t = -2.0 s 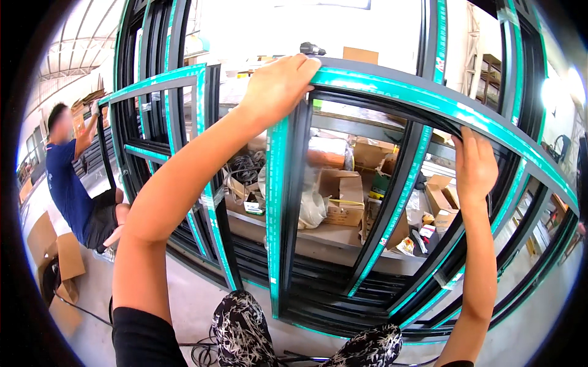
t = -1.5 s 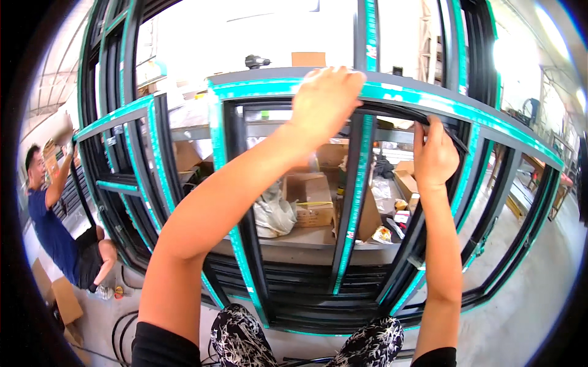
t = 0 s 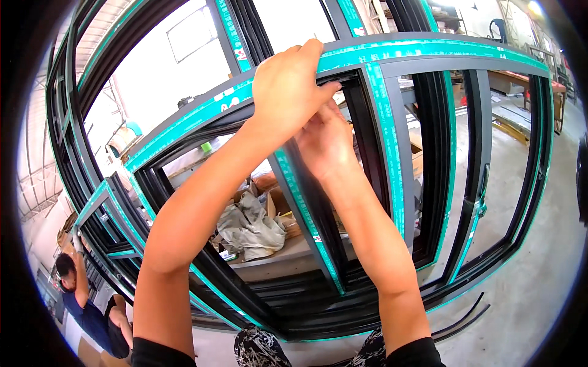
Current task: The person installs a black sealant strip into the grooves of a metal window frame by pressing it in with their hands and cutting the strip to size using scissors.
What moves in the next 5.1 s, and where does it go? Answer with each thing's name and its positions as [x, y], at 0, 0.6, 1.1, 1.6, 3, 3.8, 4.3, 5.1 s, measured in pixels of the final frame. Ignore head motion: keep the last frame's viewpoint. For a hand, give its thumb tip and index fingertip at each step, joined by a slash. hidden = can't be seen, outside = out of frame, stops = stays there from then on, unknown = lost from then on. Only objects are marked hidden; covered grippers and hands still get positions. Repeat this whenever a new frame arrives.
black sealant strip: [234, 119] [235, 123] [232, 125] [239, 126] [264, 114] [210, 133] [219, 131] [225, 129]
left hand: [332, 86]/[315, 57] [330, 83]/[315, 58] [334, 85]/[316, 60] [338, 81]/[316, 62] [267, 125]/[259, 103] [266, 101]/[257, 72] [284, 95]/[261, 71] [286, 96]/[262, 72]
right hand: [316, 93]/[310, 88] [306, 91]/[298, 91] [318, 89]/[302, 93] [315, 90]/[302, 98] [326, 86]/[319, 103] [295, 94]/[295, 98] [310, 88]/[298, 54] [341, 74]/[317, 50]

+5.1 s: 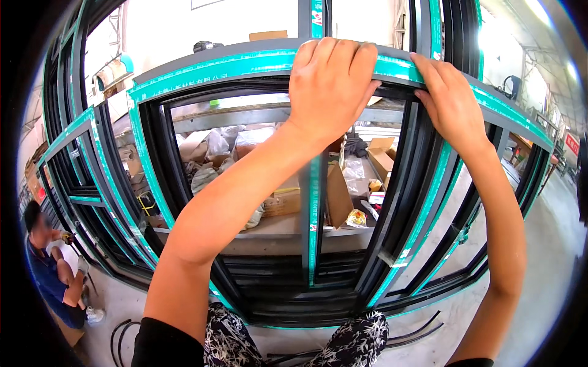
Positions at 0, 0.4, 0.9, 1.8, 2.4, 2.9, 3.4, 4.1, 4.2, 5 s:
black sealant strip: [285, 86] [316, 83] [293, 83] [297, 86] [298, 84] [278, 85] [266, 84] [265, 83] [248, 90] hidden
left hand: [372, 83]/[371, 51] [311, 93]/[322, 41] [283, 87]/[290, 40] [293, 80]/[289, 45] [293, 76]/[289, 44] [253, 81]/[248, 48] [190, 89]/[186, 59] [154, 101]/[158, 69] [162, 106]/[156, 71] unknown
right hand: [423, 88]/[418, 58] [409, 101]/[413, 50] [341, 75]/[325, 38] [325, 82]/[326, 46] [330, 76]/[327, 43] [369, 81]/[371, 48] [396, 82]/[395, 49] [449, 106]/[445, 63] [446, 102]/[444, 65] [362, 265]/[359, 253]

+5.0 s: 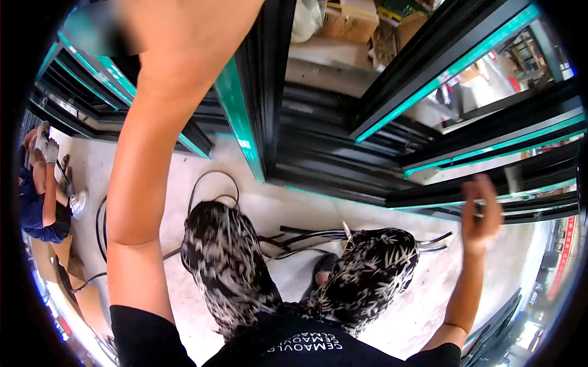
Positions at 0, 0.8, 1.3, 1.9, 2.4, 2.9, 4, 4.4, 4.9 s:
black sealant strip: [331, 233] [338, 236] [328, 233] [332, 253] [319, 261] [314, 263] [293, 233] [279, 274] [277, 279]
yellow-handled scissors: [348, 235] [351, 244] [345, 245] [344, 245] [334, 243] [326, 242] [338, 237] [283, 254] [266, 259]
right hand: [472, 196]/[483, 182] [354, 263]/[358, 248] [344, 245]/[349, 230] [331, 253]/[344, 227] [324, 249]/[337, 227] [316, 247]/[325, 227] [339, 236]/[338, 225] [287, 266]/[276, 264] [278, 269]/[268, 263]

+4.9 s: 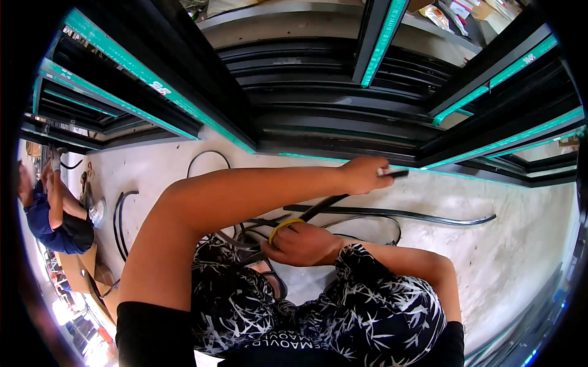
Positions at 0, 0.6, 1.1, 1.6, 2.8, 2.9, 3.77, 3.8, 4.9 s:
black sealant strip: [257, 257] [311, 181] [301, 228] [340, 218] [208, 199] [213, 203] stops
black sealant strip: [395, 213] [395, 213] [395, 213] [395, 213] [369, 200] [370, 202] [316, 222] [316, 217] [354, 221]
yellow-handled scissors: [268, 240] [396, 168] [372, 167] [372, 166] [364, 194] [367, 197] [351, 195] [351, 190] [386, 195]
left hand: [394, 185]/[383, 177] [358, 132]/[366, 135] [347, 143]/[355, 152] [356, 144]/[355, 136] [293, 177]/[293, 182] [303, 168]/[306, 175] [313, 142]/[319, 134] [314, 144]/[318, 134] [330, 198]/[339, 188]
right hand: [282, 252]/[267, 243] [367, 187]/[397, 152] [345, 189]/[371, 149] [344, 186]/[372, 148] [366, 201]/[366, 183] [365, 204]/[366, 184] [337, 215]/[343, 182] [339, 212]/[346, 177] [374, 214]/[378, 179]

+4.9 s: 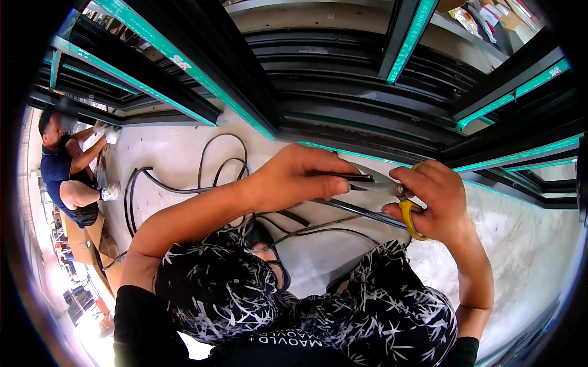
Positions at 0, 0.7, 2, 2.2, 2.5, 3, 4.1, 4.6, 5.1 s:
black sealant strip: [367, 214] [367, 213] [261, 152] [257, 190] [262, 190] [260, 190] [291, 202] [255, 179] [301, 242]
yellow-handled scissors: [402, 192] [409, 183] [414, 152] [408, 158] [402, 150] [371, 178] [395, 195] [394, 245] [394, 245]
left hand: [344, 188]/[354, 179] [335, 185]/[346, 175] [347, 175]/[342, 169] [347, 187]/[342, 188] [358, 168]/[358, 171] [347, 159]/[348, 154] [324, 151]/[333, 159] [290, 110]/[298, 104] [268, 80]/[286, 63]
right hand: [388, 210]/[396, 174] [385, 200]/[402, 172] [401, 159]/[397, 149] [376, 167]/[395, 144] [368, 165]/[387, 137] [345, 193]/[369, 155] [394, 204]/[403, 185] [361, 200]/[366, 175] [326, 164]/[310, 157]

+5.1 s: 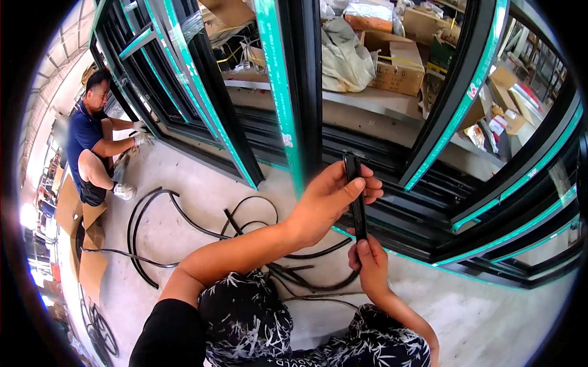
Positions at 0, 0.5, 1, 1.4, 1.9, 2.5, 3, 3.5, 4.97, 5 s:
black sealant strip: [345, 283] [395, 250] [340, 46] outside outside [391, 5] [377, 14] [375, 5] outside outside
left hand: [360, 181]/[368, 172] [276, 64]/[266, 46] unknown
right hand: [363, 240]/[349, 233] [389, 109]/[371, 124] outside outside outside outside outside outside outside outside

